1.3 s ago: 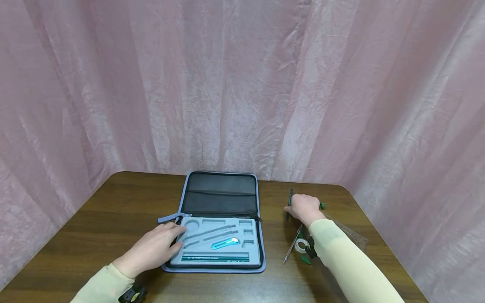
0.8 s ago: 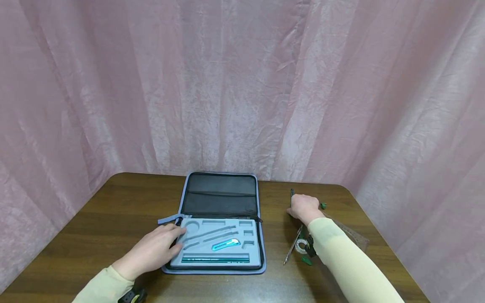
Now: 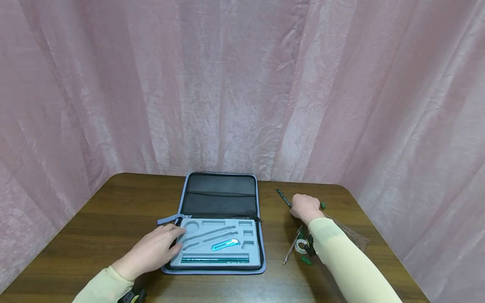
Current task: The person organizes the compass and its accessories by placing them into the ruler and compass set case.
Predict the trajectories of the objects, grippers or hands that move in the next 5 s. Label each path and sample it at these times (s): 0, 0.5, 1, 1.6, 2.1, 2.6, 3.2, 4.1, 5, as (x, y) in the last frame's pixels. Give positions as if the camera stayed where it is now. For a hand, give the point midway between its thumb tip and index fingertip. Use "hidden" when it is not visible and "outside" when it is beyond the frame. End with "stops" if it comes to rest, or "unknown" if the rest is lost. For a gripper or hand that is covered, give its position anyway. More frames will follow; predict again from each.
green pencil: (287, 202) (287, 202) (286, 202) (283, 200) (274, 201) (257, 203) (239, 212) (217, 238) (213, 250)
right hand: (293, 210) (293, 212) (293, 213) (292, 213) (287, 212) (269, 213) (253, 220) (235, 239) (231, 249)

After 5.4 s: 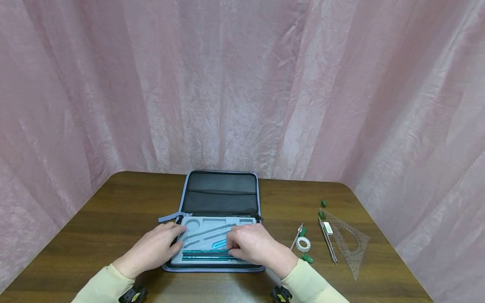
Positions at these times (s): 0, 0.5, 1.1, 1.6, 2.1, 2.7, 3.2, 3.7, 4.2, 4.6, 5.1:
silver metal compass: (296, 239) (296, 239) (296, 239) (296, 239) (296, 239) (296, 239) (296, 239) (296, 239) (290, 252) stops
right hand: (231, 250) (229, 254) (232, 250) (235, 250) (236, 249) (261, 234) (283, 229) (293, 230) stops

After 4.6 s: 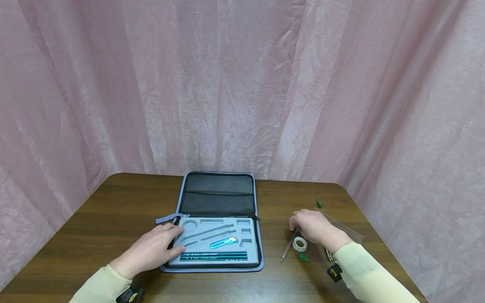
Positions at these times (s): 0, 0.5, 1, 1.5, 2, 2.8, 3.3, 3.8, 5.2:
silver metal compass: (290, 243) (288, 241) (281, 236) (281, 230) (280, 230) (284, 227) (285, 224) (289, 215) (253, 212)
right hand: (293, 229) (292, 230) (285, 229) (284, 225) (281, 228) (288, 224) (289, 223) (292, 214) (260, 211)

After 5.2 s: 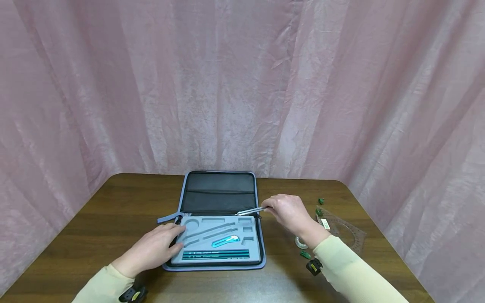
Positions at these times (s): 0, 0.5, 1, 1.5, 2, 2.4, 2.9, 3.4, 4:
silver metal compass: (255, 210) (231, 219) (213, 227) (205, 232) (204, 232) (205, 233) (205, 233) (209, 231) (209, 231)
right hand: (261, 209) (238, 215) (219, 222) (211, 226) (210, 228) (209, 228) (210, 228) (223, 224) (240, 218)

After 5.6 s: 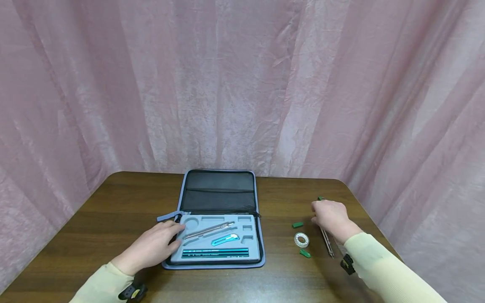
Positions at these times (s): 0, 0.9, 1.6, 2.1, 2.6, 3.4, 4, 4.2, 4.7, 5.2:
silver metal compass: (326, 239) hidden (324, 237) (322, 235) (317, 233) (301, 212) (283, 205) (279, 203) (264, 200) (249, 207)

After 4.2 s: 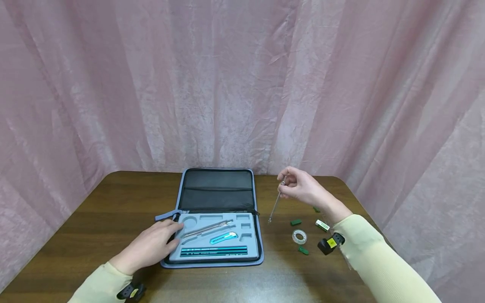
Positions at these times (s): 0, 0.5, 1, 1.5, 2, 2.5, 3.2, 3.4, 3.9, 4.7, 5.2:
silver metal compass: (277, 200) (262, 198) (247, 205) (228, 215) (213, 226) (207, 229) (205, 233) stops
right hand: (276, 186) (267, 196) (253, 203) (234, 213) (221, 221) (215, 226) (218, 229) (218, 229) (218, 228) (223, 223) (240, 217)

